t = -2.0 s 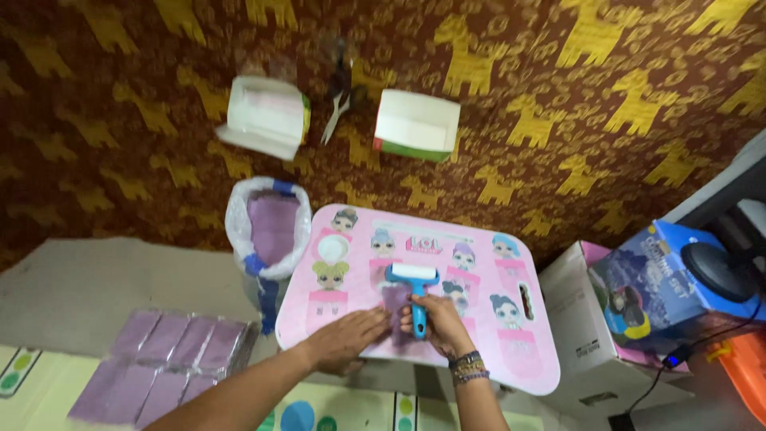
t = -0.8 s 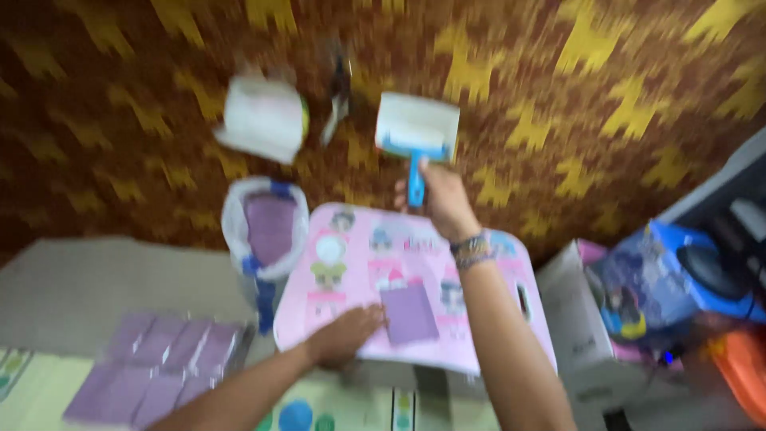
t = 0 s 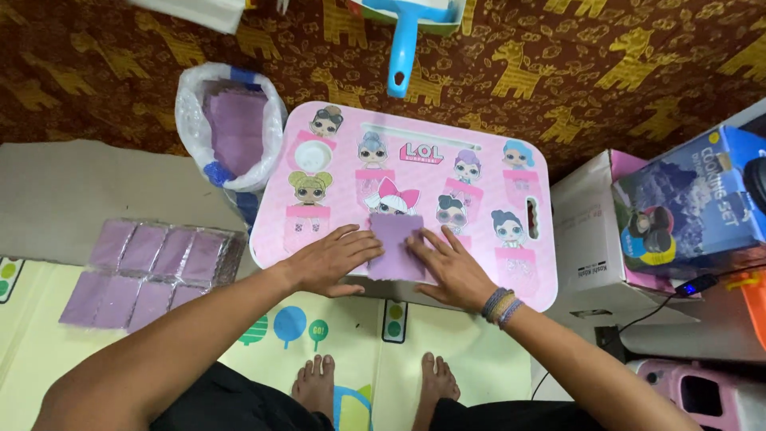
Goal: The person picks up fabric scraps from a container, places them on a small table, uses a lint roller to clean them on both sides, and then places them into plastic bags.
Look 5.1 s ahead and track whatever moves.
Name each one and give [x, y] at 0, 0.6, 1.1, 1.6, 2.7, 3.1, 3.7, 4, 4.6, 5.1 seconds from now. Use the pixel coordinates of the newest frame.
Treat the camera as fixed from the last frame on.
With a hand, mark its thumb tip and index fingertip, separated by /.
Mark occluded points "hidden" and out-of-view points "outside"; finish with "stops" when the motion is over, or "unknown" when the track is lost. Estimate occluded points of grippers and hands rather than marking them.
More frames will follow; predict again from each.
purple fabric scrap: [396, 247] [397, 252] [401, 241] [402, 240] [402, 242] [398, 241] [395, 237] [396, 232] [397, 223] [406, 223]
left hand: [359, 291]/[382, 249] [359, 282]/[378, 254] [371, 257]/[374, 246] [382, 254]/[366, 247] [385, 246]/[365, 247] [384, 243]/[373, 216] [382, 260]/[369, 237] [380, 254]/[367, 234] [371, 272]/[380, 234] [369, 289]/[394, 250]
right hand: [416, 291]/[409, 238] [423, 282]/[411, 270] [421, 276]/[419, 259] [416, 262]/[427, 263] [418, 256]/[428, 242] [419, 256]/[422, 244] [419, 229]/[406, 214] [407, 246]/[414, 220] [409, 232]/[414, 211] [446, 66]/[413, 81]

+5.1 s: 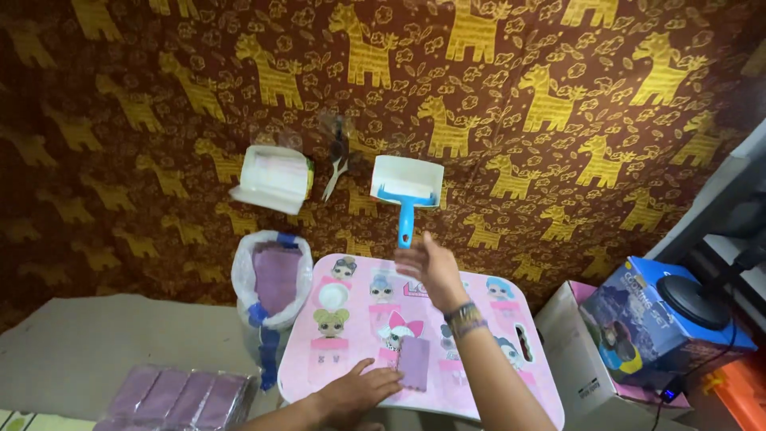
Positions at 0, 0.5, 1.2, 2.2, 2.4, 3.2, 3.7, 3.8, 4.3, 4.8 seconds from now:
blue lint roller: [407, 210] [416, 191] [429, 367] [422, 328] [420, 348] [441, 369] [423, 351] [421, 347] [416, 338] [414, 335]
left hand: outside/[399, 386] outside/[401, 388] outside/[424, 410] outside/[432, 402] outside outside/[436, 424] outside/[424, 393] outside/[425, 394] [413, 430]/[425, 392] [412, 430]/[425, 392]
right hand: [430, 234]/[407, 244] [417, 218]/[408, 211] [442, 389]/[440, 370] [431, 344]/[434, 327] [425, 368]/[432, 348] [451, 392]/[455, 372] [434, 364]/[432, 351] [431, 360]/[430, 347] [424, 350]/[424, 337] [420, 347]/[421, 335]

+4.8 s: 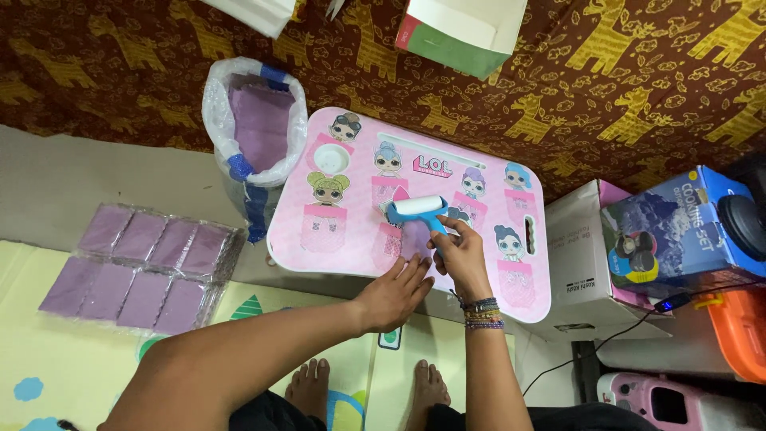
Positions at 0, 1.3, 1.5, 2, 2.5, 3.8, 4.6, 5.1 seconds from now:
blue lint roller: [430, 220] [442, 270] [441, 249] [429, 234] [426, 220] [532, 1] [467, 64] [467, 64]
left hand: [410, 306]/[429, 275] [407, 325]/[434, 306] [404, 326]/[430, 280] [403, 327]/[425, 278] [405, 323]/[426, 276] [359, 254]/[359, 219] [361, 194]/[355, 188] [230, 37]/outside
right hand: [434, 234]/[436, 220] [450, 295]/[453, 277] [448, 266]/[450, 250] [436, 250]/[439, 236] [432, 233]/[434, 220] [505, 55]/[497, 30] [479, 144]/[463, 169] [475, 225]/[485, 232]

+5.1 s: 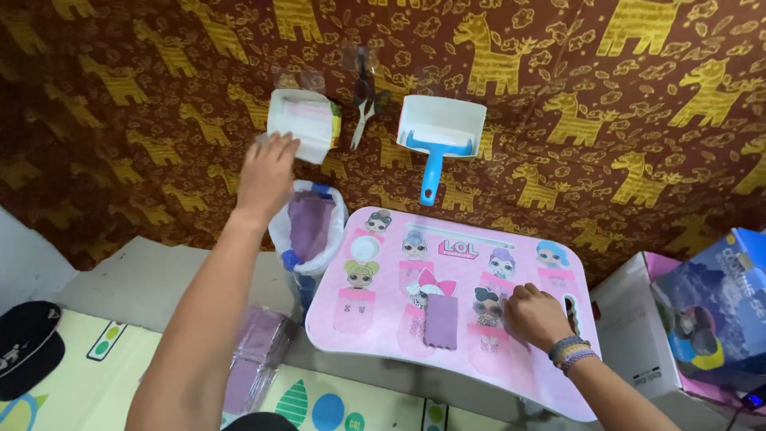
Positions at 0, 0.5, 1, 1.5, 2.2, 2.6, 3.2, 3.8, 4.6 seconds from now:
purple fabric scrap: [440, 321] [440, 321] [440, 321] [440, 321] [440, 321] [440, 321] [464, 338] [489, 356] [499, 316]
small clear plastic bag: hidden [296, 149] [299, 156] [443, 283] [443, 294] [448, 290] [439, 282] [447, 294] [453, 305]
left hand: [283, 169]/[295, 141] [288, 161]/[292, 159] [302, 171]/[301, 165] [432, 279]/[439, 288] [432, 291]/[432, 277] [432, 288]/[431, 273] [428, 285]/[432, 267] [428, 292]/[434, 273] [427, 294]/[433, 285]
right hand: [508, 307]/[520, 315] [513, 309]/[523, 313] [514, 293]/[528, 297] [509, 264]/[472, 272] [464, 301]/[466, 279] [490, 278]/[477, 283] [405, 374]/[425, 333] [480, 334]/[481, 341] [500, 297]/[497, 293]

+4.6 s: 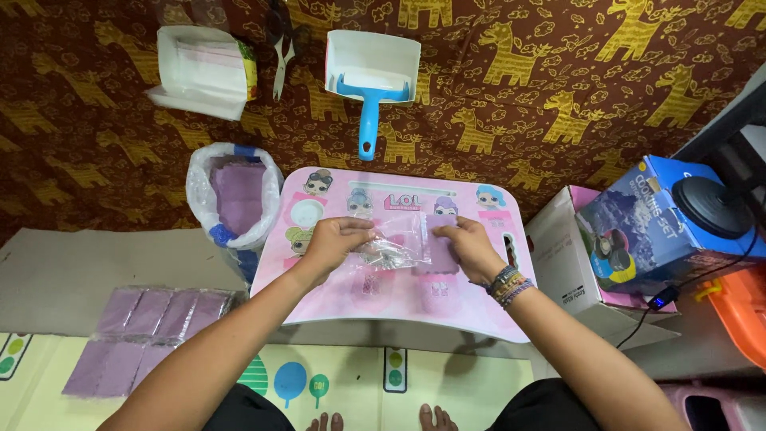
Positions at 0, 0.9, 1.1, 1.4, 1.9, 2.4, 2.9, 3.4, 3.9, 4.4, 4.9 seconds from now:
purple fabric scrap: [438, 245] [433, 225] [430, 229] [430, 235] [423, 240] [412, 244] [401, 246] [397, 243] [389, 244] [385, 244] [380, 245]
left hand: [369, 234]/[373, 226] [374, 231]/[377, 220] [373, 231]/[377, 219] [376, 231]/[378, 219] [380, 235]/[383, 222] [384, 239]/[389, 226] [383, 233]/[386, 234] [381, 230]/[395, 227] [386, 238]/[396, 233] stops
right hand: [438, 228]/[435, 224] [439, 217]/[445, 206] [434, 222]/[441, 208] [431, 225]/[440, 213] [433, 227]/[433, 212] [423, 235]/[427, 215] [429, 217]/[422, 230] [418, 237]/[421, 233] [415, 244]/[408, 237] stops

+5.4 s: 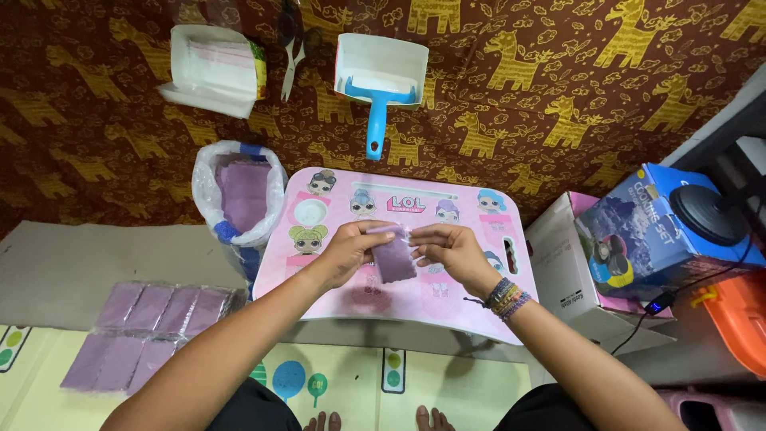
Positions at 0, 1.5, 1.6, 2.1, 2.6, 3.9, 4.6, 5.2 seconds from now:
purple fabric scrap: [393, 254] [397, 249] [398, 248] [398, 251] [398, 254] [399, 254] [397, 248] [400, 239]
left hand: [388, 234]/[396, 227] [381, 235]/[388, 231] [380, 233]/[388, 230] [378, 232]/[385, 228] [376, 233]/[384, 230] [370, 233]/[381, 230] [376, 238]/[382, 220] [375, 241]/[381, 227]
right hand: [422, 249]/[410, 238] [423, 244]/[415, 231] [422, 242]/[414, 233] [426, 241]/[416, 232] [429, 242]/[418, 232] [442, 239]/[425, 236] [430, 246]/[422, 239] [432, 251]/[421, 242]

